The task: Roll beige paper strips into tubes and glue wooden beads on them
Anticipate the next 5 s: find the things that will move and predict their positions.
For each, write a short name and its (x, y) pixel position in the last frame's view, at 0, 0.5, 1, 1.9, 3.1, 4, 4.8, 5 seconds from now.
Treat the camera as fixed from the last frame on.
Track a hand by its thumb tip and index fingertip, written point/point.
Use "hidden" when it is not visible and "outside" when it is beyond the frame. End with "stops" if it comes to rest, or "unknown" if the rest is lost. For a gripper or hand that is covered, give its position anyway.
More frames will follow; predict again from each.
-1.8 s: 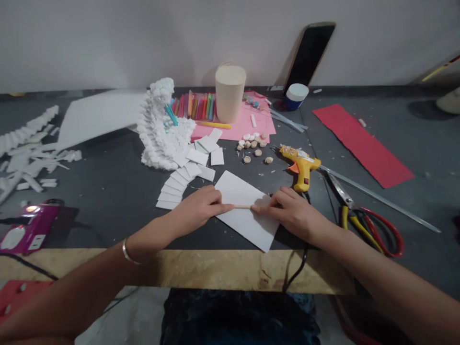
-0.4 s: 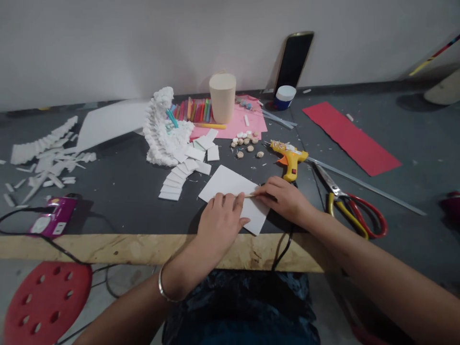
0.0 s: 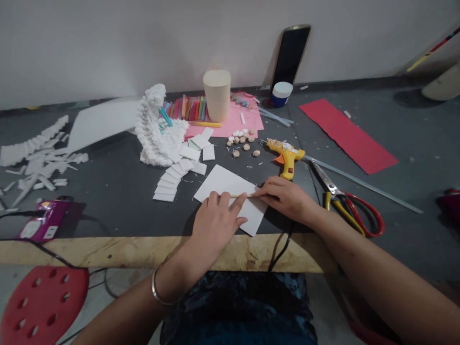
beige paper strip: (242, 196) (243, 195) (243, 195) (247, 196) (258, 188) (236, 159) (240, 160) (240, 160)
left hand: (242, 220)/(245, 195) (245, 221)/(250, 196) (244, 221)/(249, 195) (245, 221)/(251, 197) (255, 187)/(252, 200) (236, 161)/(233, 177) (230, 167)/(231, 184) (230, 170)/(235, 184)
right hand: (260, 195)/(253, 196) (262, 195)/(256, 198) (274, 191)/(259, 190) (271, 192)/(261, 192) (268, 188)/(265, 188) (238, 154)/(242, 162) (237, 156)/(240, 167) (237, 156)/(241, 167)

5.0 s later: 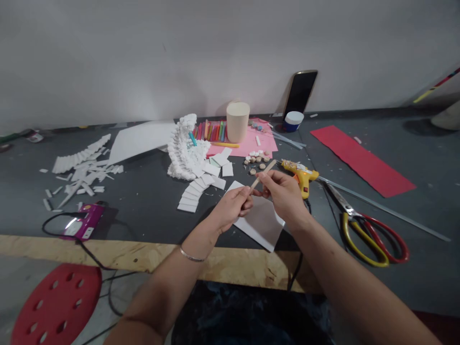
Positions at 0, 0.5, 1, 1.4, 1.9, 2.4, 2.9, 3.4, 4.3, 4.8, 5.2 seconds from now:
beige paper strip: (262, 176) (261, 177) (265, 175) (263, 177) (268, 175) (266, 179) (264, 178) (241, 194) (257, 190) stops
left hand: (253, 185)/(256, 197) (251, 192)/(251, 182) (248, 191)/(255, 187) (253, 193)/(250, 194) (260, 202)/(258, 198) (256, 203)/(256, 204) (252, 198)/(246, 196) (238, 192)/(234, 187) (236, 192)/(237, 184) (234, 188)/(236, 181) (233, 189)/(235, 186)
right hand: (259, 173)/(261, 183) (263, 170)/(265, 182) (262, 170)/(264, 178) (264, 170)/(262, 178) (265, 169)/(264, 176) (266, 171)/(263, 177) (265, 172)/(261, 178) (250, 190)/(247, 194) (240, 189)/(239, 189) stops

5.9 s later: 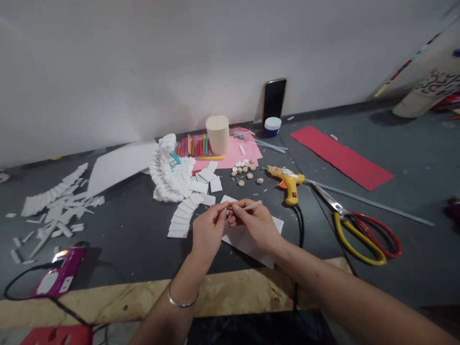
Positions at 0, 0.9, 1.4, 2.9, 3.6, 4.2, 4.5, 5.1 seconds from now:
beige paper strip: (247, 207) (249, 199) (233, 204) (242, 207) (243, 208) (242, 209) (242, 209) (239, 203)
left hand: (225, 210)/(229, 204) (225, 207)/(226, 208) (219, 204)/(219, 205) (220, 207)/(223, 205) (222, 206)/(224, 201) (224, 206)/(221, 207) (226, 206)/(221, 207) (228, 201)/(223, 197)
right hand: (231, 205)/(230, 209) (237, 198)/(236, 198) (240, 200)/(233, 198) (235, 208)/(229, 208) (237, 207)/(230, 208) (236, 209)/(228, 208) (235, 209)/(226, 207) (234, 203)/(225, 204)

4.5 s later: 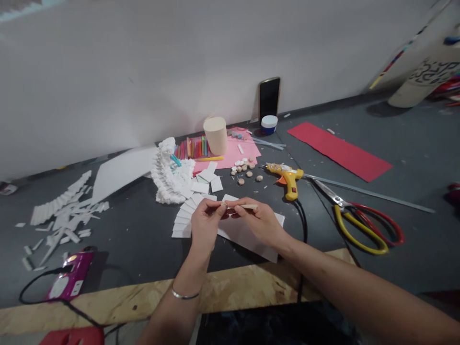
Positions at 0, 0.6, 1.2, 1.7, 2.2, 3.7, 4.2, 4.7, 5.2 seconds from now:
beige paper strip: (242, 206) (239, 201) (256, 144) (258, 163) (267, 154) (254, 152) (256, 169) (236, 163) (234, 167)
left hand: (227, 204)/(222, 206) (228, 200)/(224, 195) (245, 153)/(229, 155) (248, 179)/(223, 174) (251, 177)/(243, 159) (234, 159)/(237, 155) (237, 166)/(243, 164) (238, 164)/(242, 163) (231, 170)/(239, 169)
right hand: (236, 207)/(227, 205) (234, 200)/(226, 202) (245, 146)/(233, 147) (239, 171)/(238, 169) (242, 161)/(246, 163) (240, 153)/(245, 152) (260, 134)/(246, 165) (245, 162)/(245, 175) (234, 167)/(239, 177)

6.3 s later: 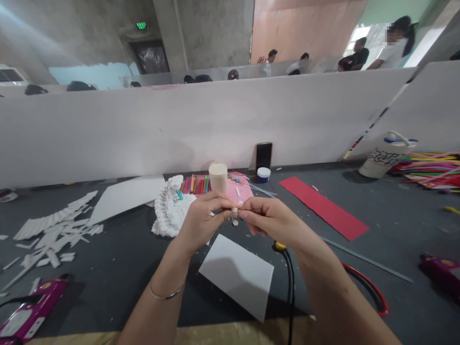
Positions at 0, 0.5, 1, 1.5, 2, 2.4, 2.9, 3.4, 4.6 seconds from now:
beige paper strip: (235, 211) (236, 209) (235, 210) (235, 215) (235, 212) (234, 215) (238, 209) (218, 220) (233, 218)
left hand: (236, 211)/(239, 209) (235, 213)/(240, 207) (238, 213)/(238, 210) (237, 217)/(238, 214) (234, 214)/(235, 216) (233, 215)/(231, 221) (241, 214)/(244, 206) (223, 220)/(223, 220) (232, 218)/(237, 215)
right hand: (240, 213)/(248, 225) (235, 210)/(242, 222) (239, 208)/(242, 221) (237, 216)/(242, 224) (235, 212)/(240, 222) (232, 214)/(237, 222) (239, 210)/(243, 220) (224, 221)/(226, 229) (232, 220)/(235, 224)

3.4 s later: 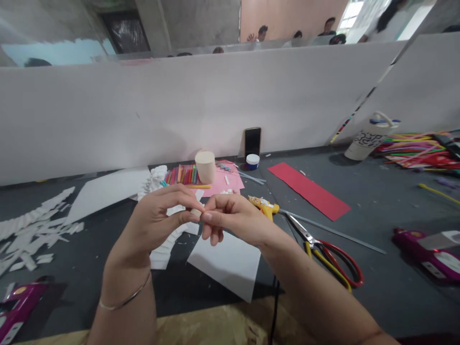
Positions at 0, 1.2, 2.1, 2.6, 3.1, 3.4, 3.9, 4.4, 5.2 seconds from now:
beige paper strip: (196, 213) (214, 209) (212, 204) (208, 208) (206, 216) (210, 213) (214, 207) (214, 205) (213, 197)
left hand: (201, 212)/(202, 212) (212, 209)/(218, 205) (211, 204)/(215, 203) (210, 210)/(210, 209) (210, 219)/(211, 215) (215, 217)/(216, 212) (214, 208)/(218, 207) (212, 206)/(217, 203) (213, 201)/(218, 192)
right hand: (201, 213)/(206, 221) (211, 211)/(217, 215) (211, 205)/(218, 210) (208, 209)/(213, 214) (207, 215)/(212, 220) (211, 213)/(215, 218) (213, 208)/(221, 213) (214, 206)/(220, 212) (217, 200)/(222, 207)

